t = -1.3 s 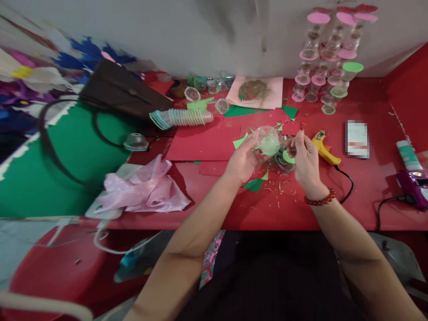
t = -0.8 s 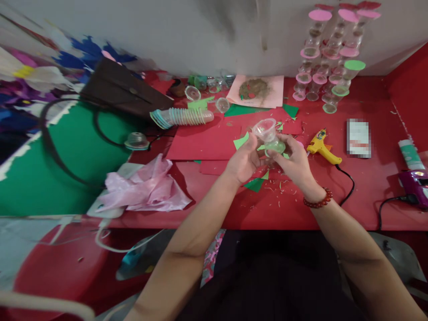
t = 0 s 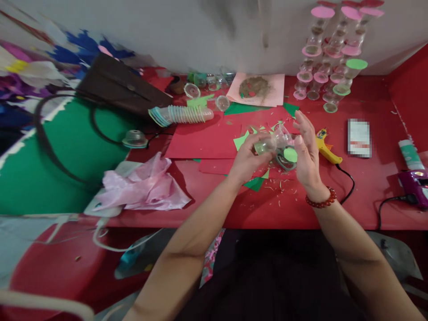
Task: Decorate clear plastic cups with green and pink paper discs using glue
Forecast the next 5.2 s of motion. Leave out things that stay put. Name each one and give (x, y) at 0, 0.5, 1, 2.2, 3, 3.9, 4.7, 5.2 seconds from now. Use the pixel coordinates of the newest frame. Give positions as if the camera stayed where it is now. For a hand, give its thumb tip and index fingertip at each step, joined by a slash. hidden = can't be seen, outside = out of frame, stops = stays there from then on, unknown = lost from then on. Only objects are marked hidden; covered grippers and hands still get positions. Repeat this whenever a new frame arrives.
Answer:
clear plastic cup hourglass with green base: (273, 142) (272, 148) (272, 146) (275, 150) (277, 150) (274, 150) (263, 139) (257, 134)
left hand: (277, 152)/(268, 138) (279, 161)/(270, 132) (279, 159)/(271, 134) (275, 159)/(275, 144) (272, 158)/(275, 142) (277, 157)/(277, 141) (266, 140)/(270, 131) (260, 133)/(268, 124)
right hand: (297, 138)/(290, 115) (290, 137)/(274, 129) unknown

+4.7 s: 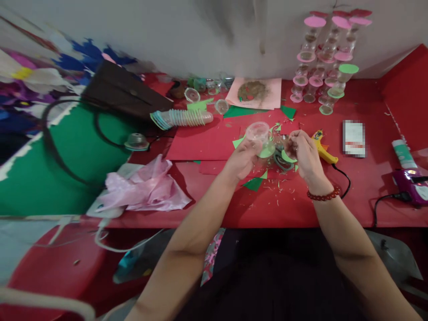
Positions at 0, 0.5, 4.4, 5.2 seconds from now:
clear plastic cup hourglass with green base: (261, 140) (255, 135) (206, 119) (216, 124)
light green paper scrap: (237, 143) (237, 143) (241, 109) (251, 96)
left hand: (264, 141)/(268, 132) (258, 135)/(266, 126) (215, 119)/(207, 119) (228, 125)/(223, 129)
right hand: (290, 129)/(290, 141) (276, 144)/(278, 150) (247, 109)/(244, 111) unknown

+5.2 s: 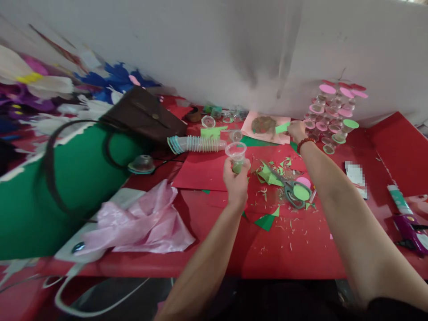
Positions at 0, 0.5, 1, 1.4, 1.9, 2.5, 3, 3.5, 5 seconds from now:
clear plastic cup hourglass with green base: (236, 158) (241, 160) (250, 161) (255, 160) (261, 161) (264, 160) (261, 164) (258, 158) (253, 162)
light green paper scrap: (266, 132) (269, 126) (277, 121) (282, 128) (277, 145) (271, 146) (267, 151) (281, 151) (274, 125)
left hand: (248, 159)/(241, 162) (252, 162)/(245, 163) (258, 164)/(252, 162) (262, 168)/(257, 159) (266, 169)/(260, 160) (269, 170)/(263, 162) (268, 169)/(266, 163) (266, 171)/(260, 158) (261, 170)/(254, 161)

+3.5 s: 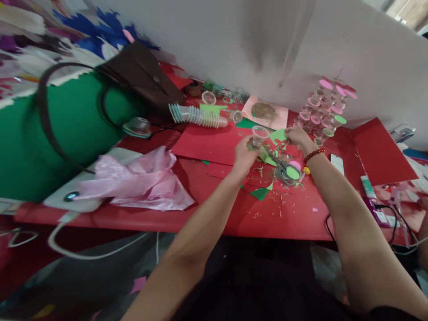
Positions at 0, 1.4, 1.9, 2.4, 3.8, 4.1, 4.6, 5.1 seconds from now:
clear plastic cup hourglass with green base: (257, 138) (252, 141) (254, 140) (256, 140) (260, 142) (260, 142) (267, 151) (274, 158)
light green paper scrap: (278, 136) (271, 115) (275, 115) (276, 122) stops
yellow hot glue gun: (307, 170) (307, 170) (307, 170) (307, 170) (313, 169) (323, 166) (328, 153) (318, 161)
left hand: (263, 151)/(258, 139) (259, 149)/(253, 141) (261, 150)/(255, 141) (263, 150)/(257, 141) (269, 151)/(262, 144) (268, 151)/(262, 143) (275, 160)/(270, 150) (280, 168)/(277, 160)
right hand: (284, 136)/(283, 133) (273, 114)/(276, 115) (273, 109)/(276, 111) (285, 120)/(285, 120) (316, 180)/(312, 173) (328, 175)/(322, 170) (311, 157)/(309, 158) (313, 166)/(302, 174)

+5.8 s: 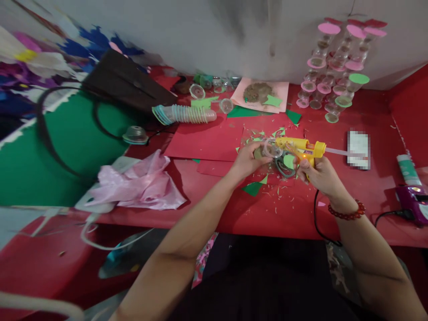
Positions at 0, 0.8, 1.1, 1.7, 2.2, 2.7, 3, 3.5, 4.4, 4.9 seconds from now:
right hand: (298, 156)/(297, 169) (294, 158)/(296, 170) (297, 158)/(296, 168) (297, 156)/(297, 166) (296, 155)/(302, 171) (295, 154)/(303, 172) (295, 154)/(303, 170) (296, 152)/(307, 172) stops

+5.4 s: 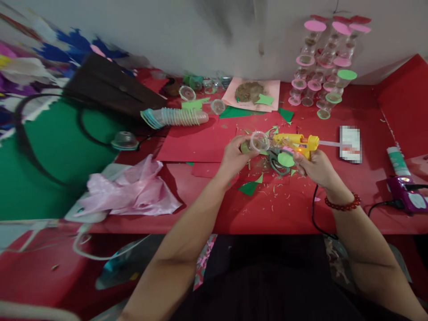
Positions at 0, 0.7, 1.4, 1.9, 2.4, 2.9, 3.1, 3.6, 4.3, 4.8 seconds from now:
clear plastic cup hourglass with green base: (255, 144) (253, 142) (252, 140) (251, 140) (252, 141) (253, 142) (253, 142) (257, 146) (261, 149) (262, 150)
yellow hot glue gun: (298, 144) (297, 145) (296, 147) (295, 149) (293, 151) (292, 152) (291, 152) (291, 152) (294, 150) (295, 147)
right hand: (288, 151)/(300, 168) (287, 152)/(303, 172) (285, 156)/(301, 172) (284, 160)/(298, 172) (283, 162)/(290, 169) (281, 162)/(288, 169) (280, 163)/(282, 165) (280, 163)/(284, 166) (282, 159)/(291, 169) (283, 155)/(297, 172)

